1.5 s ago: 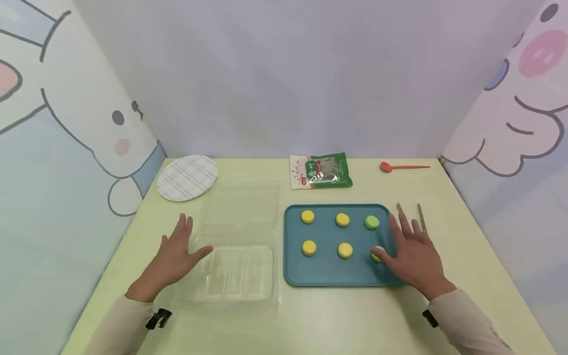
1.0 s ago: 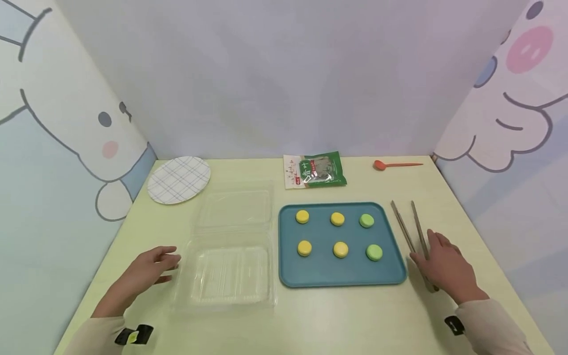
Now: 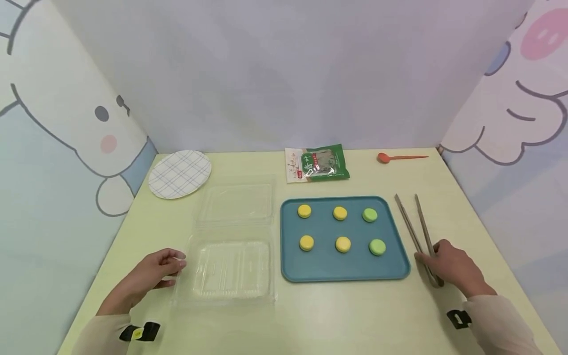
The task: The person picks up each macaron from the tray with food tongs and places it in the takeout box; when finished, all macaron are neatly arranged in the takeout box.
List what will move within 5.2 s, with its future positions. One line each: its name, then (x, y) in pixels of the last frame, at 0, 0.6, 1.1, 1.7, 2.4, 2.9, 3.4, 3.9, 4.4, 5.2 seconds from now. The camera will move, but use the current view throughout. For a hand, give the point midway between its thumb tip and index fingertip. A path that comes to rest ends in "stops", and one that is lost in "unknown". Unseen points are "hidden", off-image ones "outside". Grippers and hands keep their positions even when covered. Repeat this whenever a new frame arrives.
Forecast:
metal food tongs: (421, 240) (427, 221) (429, 211) (415, 218) (408, 231) (407, 231) (401, 224) (380, 220) (348, 220) (309, 226)
green macaron: (370, 215) (370, 215) (370, 215) (370, 215) (370, 215) (371, 213) (362, 207) (337, 206) (307, 212) (268, 224)
left hand: (181, 264) (181, 262) (183, 260) (185, 255) (186, 253) (186, 252) stops
right hand: (432, 257) (448, 246) (444, 238) (434, 239) (433, 249) (434, 249) (424, 242) (400, 234) (369, 232) (328, 233)

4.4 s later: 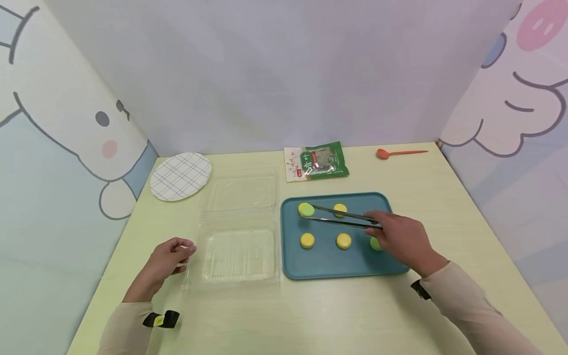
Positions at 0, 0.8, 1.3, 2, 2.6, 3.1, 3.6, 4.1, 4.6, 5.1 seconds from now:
metal food tongs: (344, 218) (305, 225) (291, 227) (280, 230) (287, 230) (295, 225) (313, 226) (335, 229) (364, 233) (380, 237)
green macaron: (307, 210) (268, 223) (258, 230) stops
right hand: (369, 229) (328, 231) (308, 232) (294, 224) (303, 232) (314, 232) (333, 235) (354, 238) (386, 245) (406, 251)

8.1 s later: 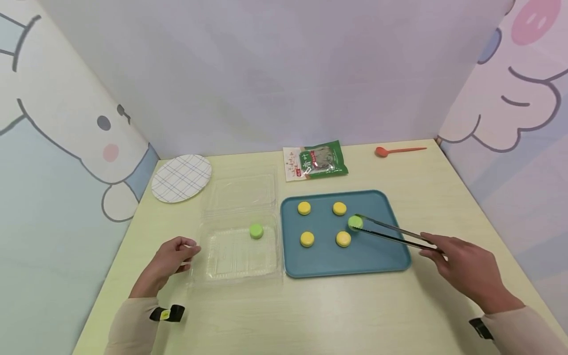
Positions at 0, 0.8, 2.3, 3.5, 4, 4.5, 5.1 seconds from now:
metal food tongs: (398, 235) (360, 228) (291, 242) (283, 249) (286, 248) (295, 241) (312, 235)
green macaron: (356, 223) (319, 222) (261, 252) (258, 261) stops
right hand: (428, 248) (387, 237) (314, 243) (306, 244) (309, 246) (316, 243) (335, 243)

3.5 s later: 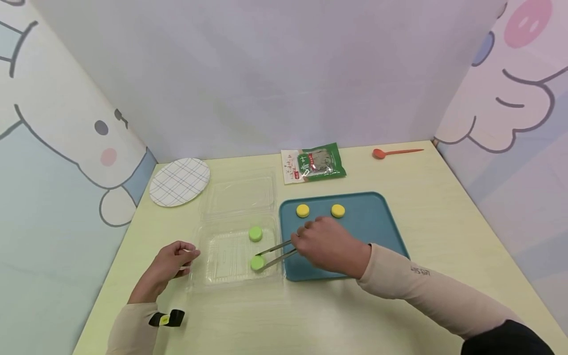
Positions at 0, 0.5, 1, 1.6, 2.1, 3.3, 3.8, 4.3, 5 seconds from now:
metal food tongs: (282, 251) (285, 250) (294, 243) (311, 237) (336, 234) (363, 229) (370, 222) stops
right hand: (305, 246) (308, 248) (315, 245) (334, 245) (358, 241) (388, 239) (395, 235) (393, 233) (388, 229)

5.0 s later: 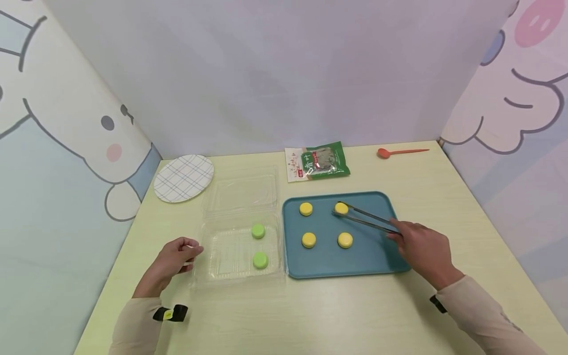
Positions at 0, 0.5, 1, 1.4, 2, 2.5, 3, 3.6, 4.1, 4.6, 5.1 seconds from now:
metal food tongs: (372, 219) (366, 218) (341, 215) (323, 214) (304, 217) (294, 220) (284, 222) (272, 226) (265, 230) (265, 231) (273, 228)
yellow macaron: (342, 209) (333, 208) (306, 207) (290, 208) (272, 214) (263, 218) (254, 222) (244, 228) (240, 234) stops
right hand: (392, 229) (388, 230) (360, 224) (342, 222) (328, 227) (315, 227) (305, 228) (291, 232) (283, 232) (282, 232) (290, 233)

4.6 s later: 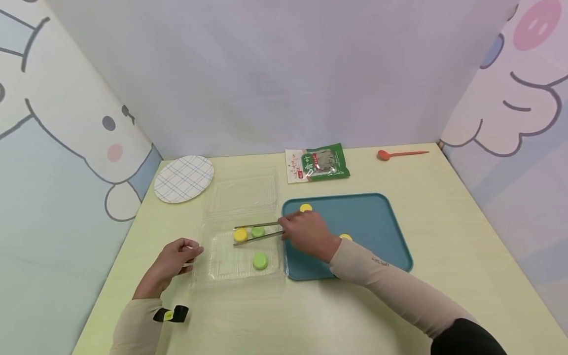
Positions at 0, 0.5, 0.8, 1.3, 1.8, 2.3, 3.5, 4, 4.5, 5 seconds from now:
metal food tongs: (264, 232) (273, 229) (283, 228) (302, 228) (316, 231) (339, 236) (379, 250) (380, 252) (380, 252) (369, 245)
yellow macaron: (345, 239) (345, 239) (345, 239) (345, 239) (345, 239) (345, 239) (345, 239) (345, 239) (346, 239) (334, 233)
right hand: (281, 233) (290, 234) (302, 235) (321, 236) (339, 243) (360, 248) (404, 267) (405, 269) (405, 268) (396, 258)

